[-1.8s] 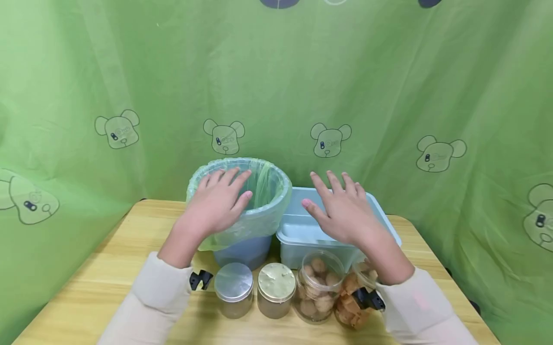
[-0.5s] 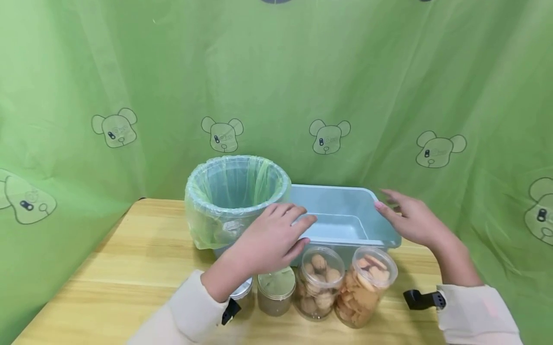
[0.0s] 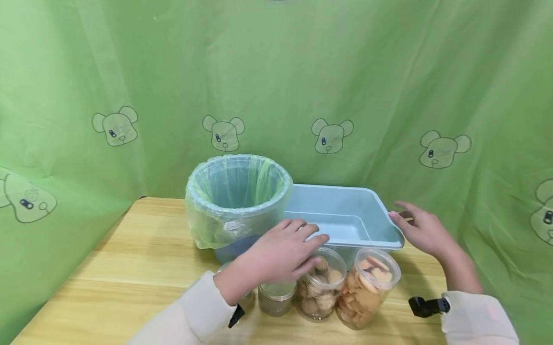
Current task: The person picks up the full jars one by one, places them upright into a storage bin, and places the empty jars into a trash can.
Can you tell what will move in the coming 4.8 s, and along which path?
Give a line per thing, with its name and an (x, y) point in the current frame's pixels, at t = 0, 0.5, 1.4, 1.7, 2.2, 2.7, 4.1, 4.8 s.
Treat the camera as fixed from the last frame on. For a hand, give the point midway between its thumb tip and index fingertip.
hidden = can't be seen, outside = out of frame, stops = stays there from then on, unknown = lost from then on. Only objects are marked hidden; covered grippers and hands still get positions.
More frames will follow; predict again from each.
clear jar of walnuts: (321, 287) (321, 287) (320, 287) (322, 286) (323, 287) (322, 281) (328, 205) (327, 203)
left hand: (337, 247) (346, 264) (348, 276) (348, 275) (349, 277) (349, 265) (358, 192) (359, 195)
right hand: (403, 207) (404, 213) (402, 217) stops

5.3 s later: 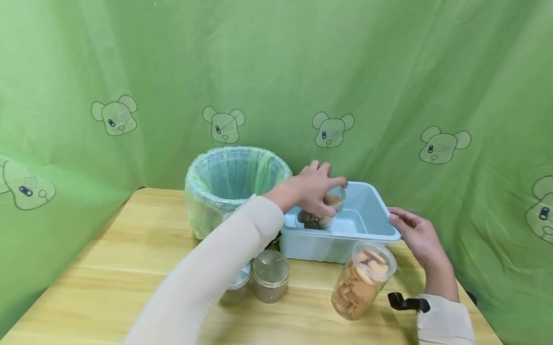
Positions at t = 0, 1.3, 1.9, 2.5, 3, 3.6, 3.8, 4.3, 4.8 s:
clear jar of walnuts: (321, 206) (317, 215) (317, 217) hidden hidden (318, 217) stops
left hand: (352, 199) (345, 213) (350, 209) (356, 212) (371, 229) (387, 250) (390, 256) (399, 270) (403, 276)

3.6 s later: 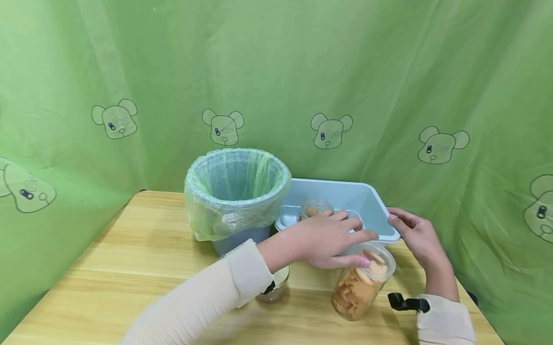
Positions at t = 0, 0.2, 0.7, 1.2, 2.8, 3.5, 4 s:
clear jar of orange crackers: (363, 281) (363, 281) (363, 281) (363, 283) (367, 276) (373, 253) (378, 227)
left hand: (386, 249) (389, 256) (397, 270) (402, 276) (403, 269) (416, 233) (420, 204)

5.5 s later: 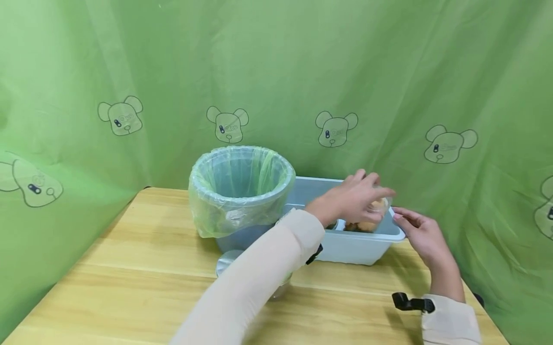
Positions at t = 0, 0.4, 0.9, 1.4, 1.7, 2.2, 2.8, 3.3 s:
left hand: (400, 205) (395, 212) (389, 216) (387, 212) (387, 212) (388, 212) (384, 193) unknown

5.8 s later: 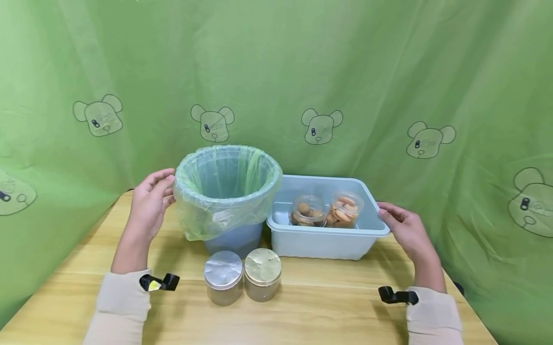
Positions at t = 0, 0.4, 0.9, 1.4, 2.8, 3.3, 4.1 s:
right hand: (390, 207) (390, 206) (390, 206) (410, 192) (308, 228) (278, 267) (266, 273)

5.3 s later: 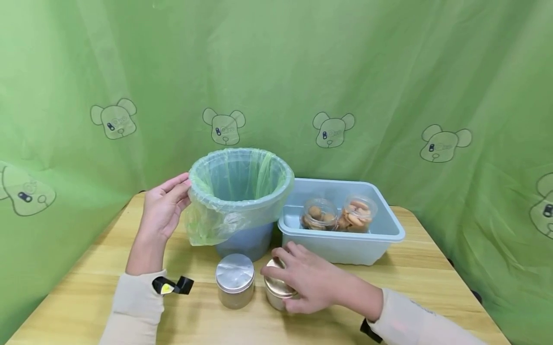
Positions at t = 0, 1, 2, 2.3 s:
empty jar with gold lid: (282, 284) (297, 257) (286, 174) hidden
right hand: (285, 283) (298, 257) (289, 163) unknown

